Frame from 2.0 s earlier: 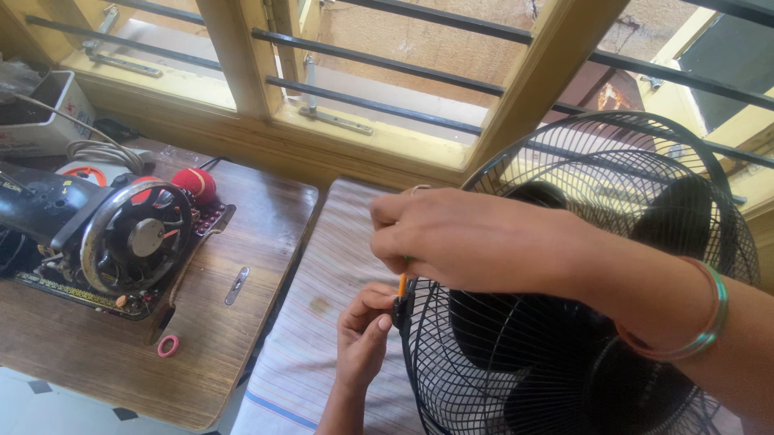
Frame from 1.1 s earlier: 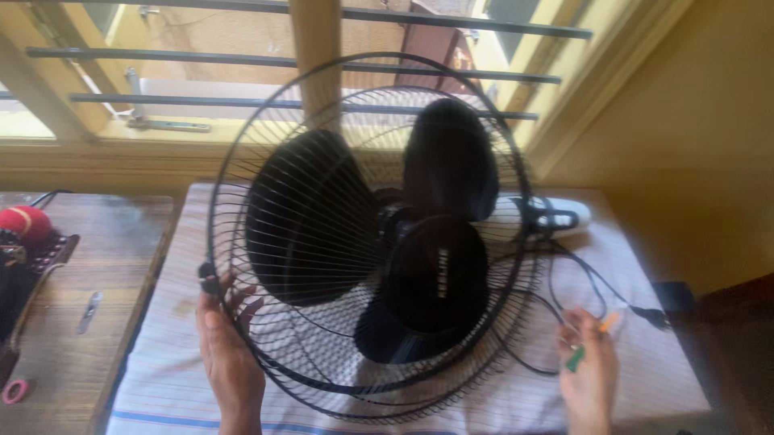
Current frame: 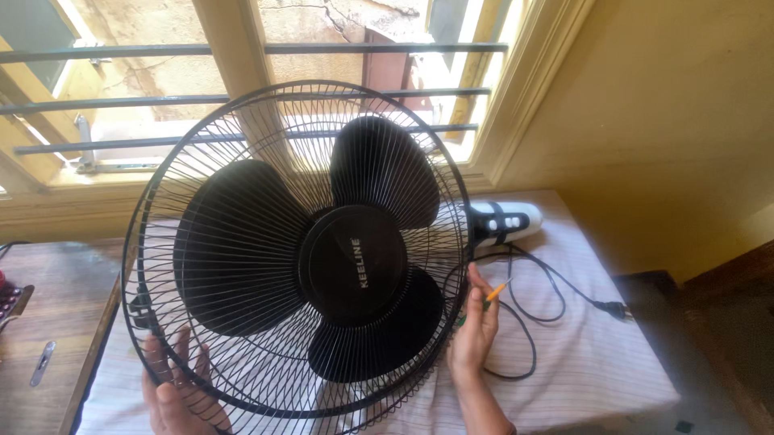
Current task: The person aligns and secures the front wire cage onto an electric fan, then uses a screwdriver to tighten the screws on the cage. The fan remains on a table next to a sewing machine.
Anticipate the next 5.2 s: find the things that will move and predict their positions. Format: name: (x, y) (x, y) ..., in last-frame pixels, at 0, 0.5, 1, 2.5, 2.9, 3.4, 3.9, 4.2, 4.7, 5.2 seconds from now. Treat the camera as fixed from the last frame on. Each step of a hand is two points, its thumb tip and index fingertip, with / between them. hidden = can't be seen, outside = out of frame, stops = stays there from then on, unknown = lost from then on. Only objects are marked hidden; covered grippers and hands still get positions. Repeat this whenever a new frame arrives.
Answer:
orange and green screwdriver: (486, 301) (491, 303) (480, 259) (484, 251) (488, 253) (491, 250) (479, 177) (451, 131) (450, 132) (477, 168)
front wire fan cage: (317, 254) (316, 262) (314, 261) (311, 258) (306, 259) (310, 259) (317, 264) (321, 267) (323, 269) (314, 266)
black plastic cage rim ring: (299, 250) (295, 258) (293, 256) (288, 252) (286, 253) (290, 253) (299, 256) (304, 262) (304, 265) (289, 259)
electric fan with black blades: (329, 242) (329, 246) (327, 249) (322, 246) (320, 247) (323, 246) (328, 252) (333, 255) (334, 258) (327, 255)
left hand: (160, 385)/(148, 344) (163, 386)/(131, 349) (192, 370)/(146, 344) (199, 368)/(111, 355) (199, 362)/(127, 340) (202, 364)/(131, 339) (201, 371)/(134, 343) (205, 371)/(137, 344) (189, 359)/(144, 341) (148, 358)/(133, 345)
right hand: (477, 293)/(471, 275) (482, 292)/(478, 278) (478, 263)/(462, 257) (478, 254)/(460, 252) (471, 256)/(464, 252) (474, 255)/(471, 248) (463, 186)/(463, 181) (437, 144)/(438, 142) (433, 142)/(433, 139) (462, 178)/(465, 172)

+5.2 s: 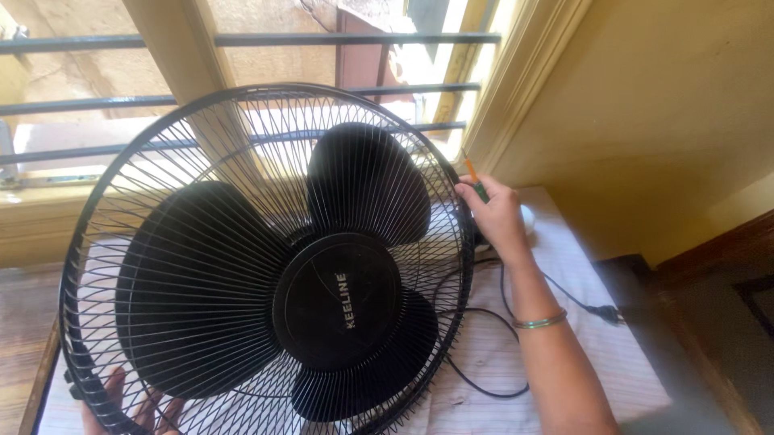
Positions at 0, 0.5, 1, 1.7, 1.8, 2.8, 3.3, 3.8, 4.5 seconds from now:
orange and green screwdriver: (474, 176) (460, 154) (375, 83) (384, 94) (384, 95) (377, 94) (385, 91) (489, 176) (508, 226)
front wire fan cage: (296, 284) (298, 289) (305, 289) (307, 289) (308, 291) (314, 287) (313, 290) (316, 289) (324, 289)
black plastic cage rim ring: (269, 278) (270, 283) (282, 282) (285, 286) (286, 286) (292, 288) (294, 288) (286, 282) (283, 281)
left hand: (105, 394)/(87, 379) (103, 398)/(94, 380) (111, 389)/(128, 373) (154, 399)/(105, 379) (158, 404)/(105, 380) (200, 415)/(96, 400) (200, 414)/(91, 403) (97, 414)/(101, 389) (166, 411)/(117, 388)
right hand: (458, 187)/(460, 180) (440, 162)/(443, 160) (365, 104)/(365, 106) (367, 108)/(368, 106) (366, 108)/(367, 106) (357, 111)/(358, 106) (366, 110)/(367, 104) (466, 183)/(465, 175) (489, 230)/(481, 225)

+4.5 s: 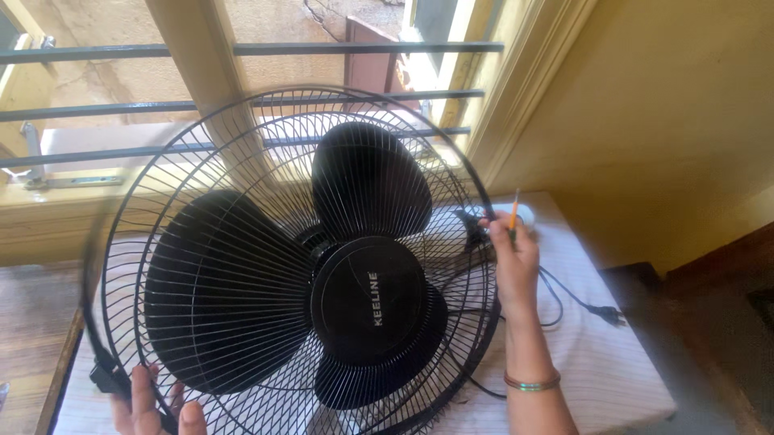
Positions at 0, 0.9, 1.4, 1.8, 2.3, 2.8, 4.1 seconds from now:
orange and green screwdriver: (513, 220) (516, 232) (519, 232) (546, 249) (585, 282) (536, 214) (493, 217)
front wire fan cage: (333, 280) (326, 288) (355, 297) (377, 303) (388, 312) (362, 330) outside
black plastic cage rim ring: (293, 272) (299, 282) (341, 288) (362, 280) (374, 280) (369, 286) (369, 276)
left hand: (179, 395)/(133, 373) (167, 409)/(121, 381) (165, 420)/(116, 389) outside/(174, 410) outside outside outside
right hand: (494, 224)/(486, 220) (503, 236)/(492, 228) (507, 237)/(493, 245) (539, 254)/(514, 251) (552, 274)/(544, 269) (510, 224)/(510, 209) (469, 223)/(473, 210)

